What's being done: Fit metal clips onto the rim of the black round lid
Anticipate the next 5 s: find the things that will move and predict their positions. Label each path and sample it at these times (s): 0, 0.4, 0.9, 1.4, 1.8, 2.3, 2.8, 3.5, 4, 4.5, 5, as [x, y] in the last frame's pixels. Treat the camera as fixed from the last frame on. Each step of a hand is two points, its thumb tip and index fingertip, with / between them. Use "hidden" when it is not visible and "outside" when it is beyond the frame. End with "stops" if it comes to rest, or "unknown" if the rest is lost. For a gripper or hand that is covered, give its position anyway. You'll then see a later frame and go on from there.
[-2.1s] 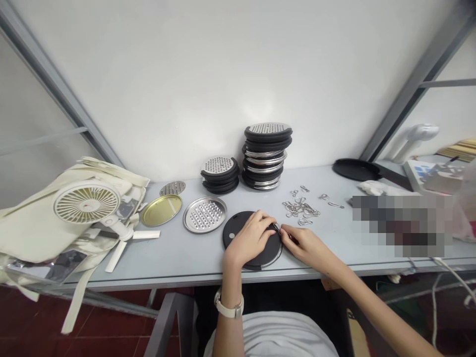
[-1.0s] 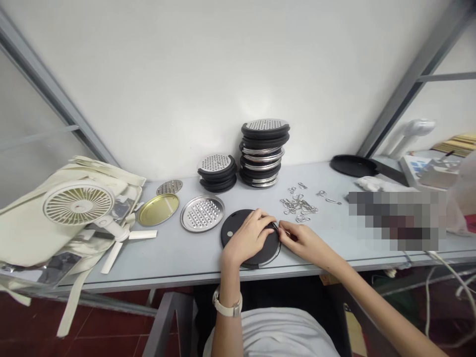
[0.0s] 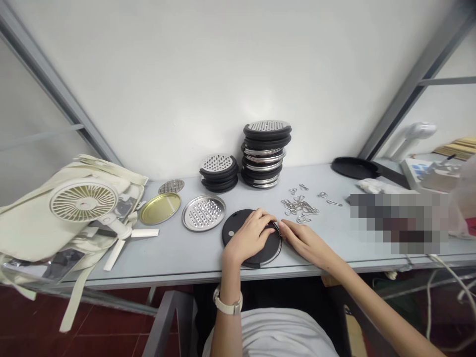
left hand: [274, 228]/[282, 223] [274, 228]/[281, 223] [274, 228]/[280, 223] [273, 227]/[280, 222] [273, 228]/[280, 221] [267, 224]/[274, 216] [273, 228]/[278, 221] stops

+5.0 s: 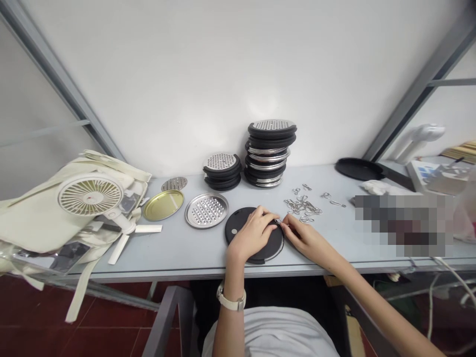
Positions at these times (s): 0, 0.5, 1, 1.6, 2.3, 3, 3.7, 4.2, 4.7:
right hand: [282, 226]/[286, 233] [283, 227]/[285, 233] [281, 225]/[272, 218] [281, 226]/[273, 220] [282, 225]/[277, 219] [286, 227]/[287, 229] [283, 224]/[285, 231] stops

